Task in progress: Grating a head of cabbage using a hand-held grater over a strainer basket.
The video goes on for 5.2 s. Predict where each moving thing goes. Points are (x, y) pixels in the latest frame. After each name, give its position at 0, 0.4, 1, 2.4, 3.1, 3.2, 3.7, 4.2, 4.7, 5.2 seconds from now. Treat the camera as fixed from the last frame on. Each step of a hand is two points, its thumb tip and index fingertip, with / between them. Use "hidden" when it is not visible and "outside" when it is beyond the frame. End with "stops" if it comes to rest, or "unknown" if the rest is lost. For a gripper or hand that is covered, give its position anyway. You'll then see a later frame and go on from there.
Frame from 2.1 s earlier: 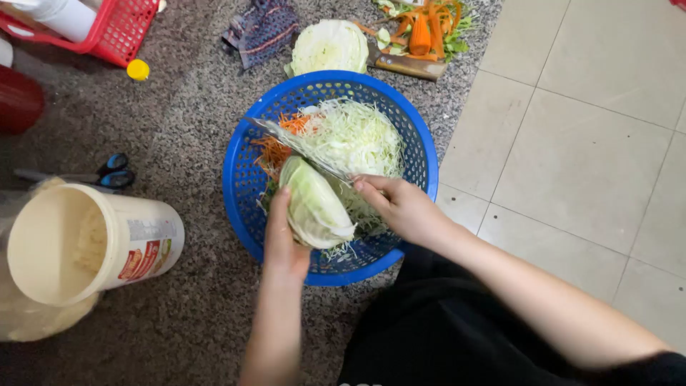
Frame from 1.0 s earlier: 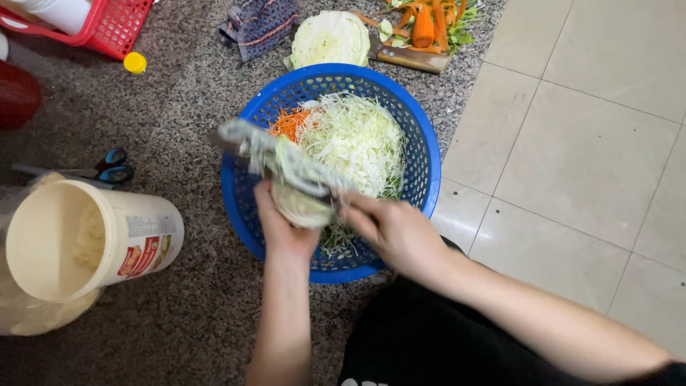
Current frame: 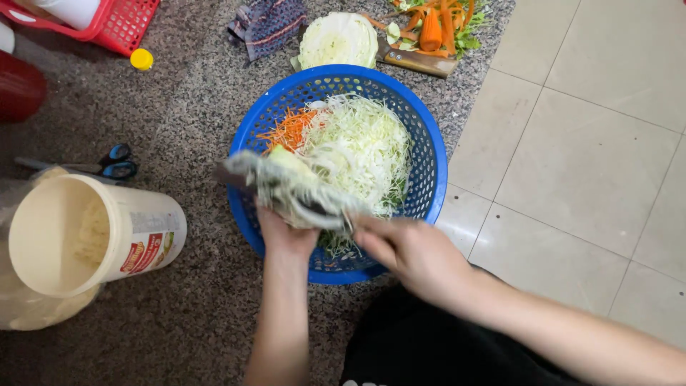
pale green cabbage wedge: (289, 184) (323, 198) (323, 204) (328, 209) (324, 209) (321, 208) (290, 181) (287, 181) (258, 183) (285, 181)
knife-shaped slicing grater: (292, 193) (301, 140) (293, 141) (294, 141) (293, 141) (295, 146) (276, 183) (283, 183) (269, 188) (294, 193)
left hand: (260, 178)/(291, 156) (285, 180)/(314, 160) (288, 185)/(314, 169) (292, 189)/(318, 174) (289, 190)/(315, 174) (287, 188)/(311, 173) (261, 182)/(289, 164) (253, 174)/(287, 155) (214, 183)/(252, 156) (246, 178)/(280, 158)
right hand: (360, 241)/(351, 223) (351, 186)/(347, 179) (347, 184)/(343, 172) (346, 182)/(345, 179) (344, 180)/(342, 181) (350, 186)/(347, 183) (343, 234)/(342, 219) (348, 224)/(347, 208) (343, 236)/(344, 219) (364, 234)/(362, 227)

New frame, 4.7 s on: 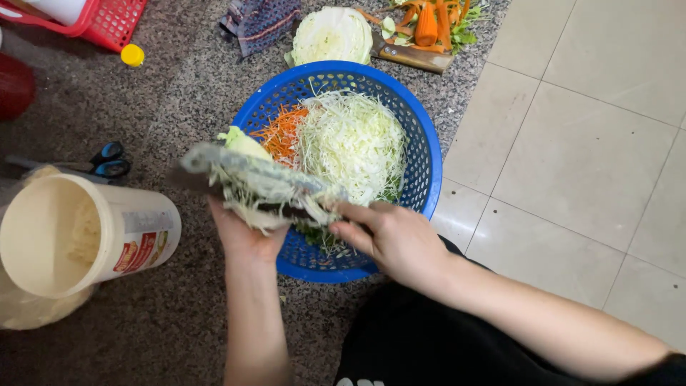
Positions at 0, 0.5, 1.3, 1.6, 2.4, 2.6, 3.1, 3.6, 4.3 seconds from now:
pale green cabbage wedge: (252, 180) (280, 177) (288, 180) (271, 178) (309, 206) (329, 213) (283, 183) (298, 188) (296, 191)
knife-shaped slicing grater: (263, 186) (288, 191) (287, 189) (266, 185) (279, 156) (301, 133) (338, 131) (324, 162) (313, 156)
left hand: (207, 181)/(246, 152) (240, 175)/(275, 154) (252, 174)/(283, 152) (233, 172)/(269, 148) (276, 183)/(306, 165) (295, 195)/(323, 177) (297, 195)/(261, 171) (311, 201)/(281, 175) (306, 199)/(278, 174)
right hand: (338, 234)/(339, 216) (359, 232)/(358, 225) (352, 235)/(351, 216) (334, 233)/(336, 214) (336, 190)/(334, 180) (346, 168)/(337, 163) (397, 182)/(390, 216) (381, 198)/(372, 214) (372, 204)/(351, 201)

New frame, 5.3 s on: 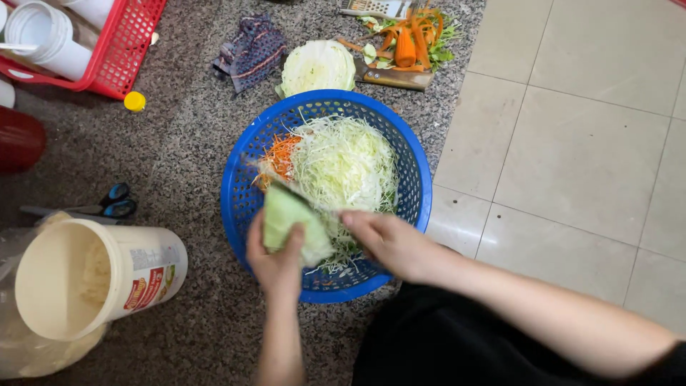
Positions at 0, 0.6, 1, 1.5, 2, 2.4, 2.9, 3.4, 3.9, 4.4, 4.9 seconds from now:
pale green cabbage wedge: (295, 223) (309, 224) (304, 226) (281, 226) (306, 230) (314, 232) (307, 236) (284, 233) (304, 234) (301, 233) (286, 236)
knife-shaped slicing grater: (296, 189) (294, 175) (288, 178) (282, 196) (286, 179) (288, 180) (285, 187) (274, 206) (280, 186) (285, 191) (279, 210)
left hand: (299, 226)/(270, 208) (316, 232)/(288, 206) (308, 231)/(277, 207) (285, 221)/(259, 203) (313, 236)/(284, 207) (319, 236)/(292, 209) (313, 240)/(285, 213) (284, 227)/(256, 209) (305, 235)/(281, 209) (302, 235)/(280, 216) (290, 230)/(269, 213)
right hand: (349, 223)/(336, 218) (343, 216)/(331, 211) (340, 218)/(327, 211) (347, 242)/(337, 227) (340, 223)/(332, 214) (341, 226)/(335, 214) (339, 225)/(331, 216) (341, 248)/(333, 232) (336, 230)/(329, 217) (335, 230)/(329, 216) (343, 251)/(337, 234)

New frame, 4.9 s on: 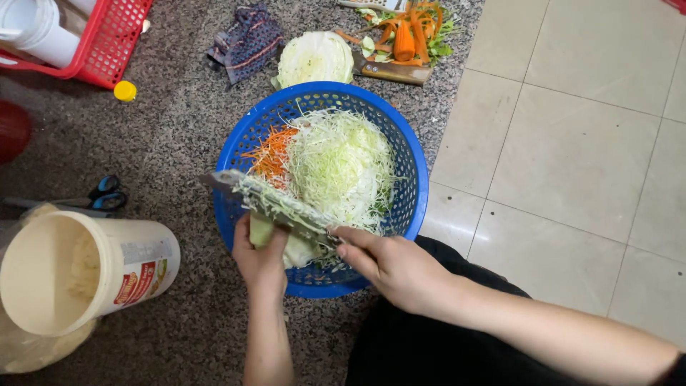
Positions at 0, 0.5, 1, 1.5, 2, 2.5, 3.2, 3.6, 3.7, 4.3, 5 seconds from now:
pale green cabbage wedge: (281, 232) (292, 235) (273, 227) (280, 229) (298, 223) (299, 226) (300, 229) (287, 217) (281, 206) (282, 209) (277, 215)
knife-shaped slicing grater: (273, 205) (279, 192) (300, 173) (267, 215) (265, 181) (269, 177) (269, 176) (286, 187) (273, 211) (272, 216) (265, 220)
left hand: (285, 226)/(263, 208) (296, 235)/(274, 220) (218, 232)/(271, 197) (268, 221)/(257, 209) (292, 222)/(268, 206) (293, 228)/(282, 216) (293, 228)/(285, 216) (238, 208)/(270, 184) (237, 200)/(265, 180) (239, 205)/(265, 184) (238, 210)/(267, 190)
right hand: (339, 246)/(333, 229) (340, 236)/(332, 222) (362, 219)/(344, 212) (344, 253)/(334, 232) (330, 228)/(324, 209) (331, 221)/(323, 205) (328, 218)/(323, 205) (348, 230)/(338, 217) (352, 256)/(341, 233) (339, 259)/(330, 238) (335, 256)/(328, 234)

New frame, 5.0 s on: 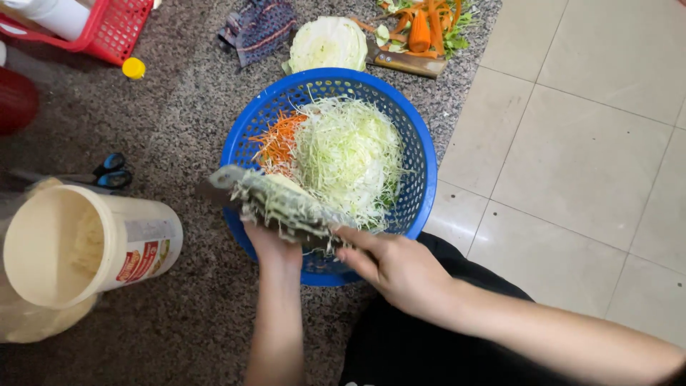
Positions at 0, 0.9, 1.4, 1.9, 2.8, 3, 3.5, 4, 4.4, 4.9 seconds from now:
pale green cabbage wedge: (283, 204) (307, 208) (303, 214) (291, 208) (293, 210) (289, 204) (283, 199) (281, 196) (312, 225) (282, 196)
knife-shaped slicing grater: (273, 208) (286, 168) (281, 178) (283, 199) (283, 203) (282, 203) (283, 215) (277, 220) (277, 163) (287, 208)
left hand: (244, 196)/(273, 178) (276, 197)/(293, 174) (272, 202)/(293, 183) (247, 192)/(275, 169) (250, 186)/(274, 175) (242, 183)/(273, 173) (236, 189)/(272, 172) (243, 186)/(280, 169) (273, 204)/(302, 185) (247, 184)/(279, 168)
right hand: (342, 249)/(335, 226) (342, 218)/(336, 203) (341, 221)/(337, 202) (346, 242)/(341, 221) (353, 242)/(345, 224) (349, 250)/(343, 227) (350, 258)/(341, 233) (349, 263)/(338, 236) (335, 203)/(334, 190) (356, 250)/(354, 229)

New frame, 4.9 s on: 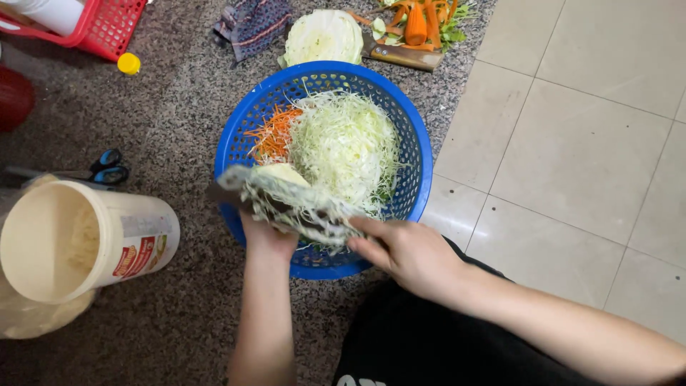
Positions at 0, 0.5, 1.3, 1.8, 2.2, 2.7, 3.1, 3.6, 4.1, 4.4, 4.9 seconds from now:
pale green cabbage wedge: (280, 193) (302, 205) (270, 205) (279, 211) (246, 217) (235, 214) (290, 199) (288, 192) (293, 203) (297, 208) (271, 191)
knife-shaped slicing grater: (284, 206) (281, 172) (258, 194) (298, 162) (345, 142) (313, 183) (294, 177) (283, 187) (275, 173) (275, 169) (281, 216)
left hand: (244, 181)/(277, 165) (255, 185)/(290, 165) (223, 183)/(258, 165) (239, 192)/(265, 179) (193, 208)/(222, 185) (191, 213)/(215, 184) (247, 183)/(276, 161) (242, 178)/(278, 154) (252, 183)/(281, 162) (258, 190)/(286, 167) (238, 178)/(260, 175)
right hand: (353, 247)/(352, 226) (343, 212)/(340, 198) (329, 235)/(327, 214) (348, 202)/(340, 189) (377, 202)/(377, 170) (359, 261)/(347, 228) (356, 229)/(353, 201) (349, 227)/(345, 212) (336, 215)/(331, 199) (338, 210)/(333, 194) (356, 256)/(346, 234)

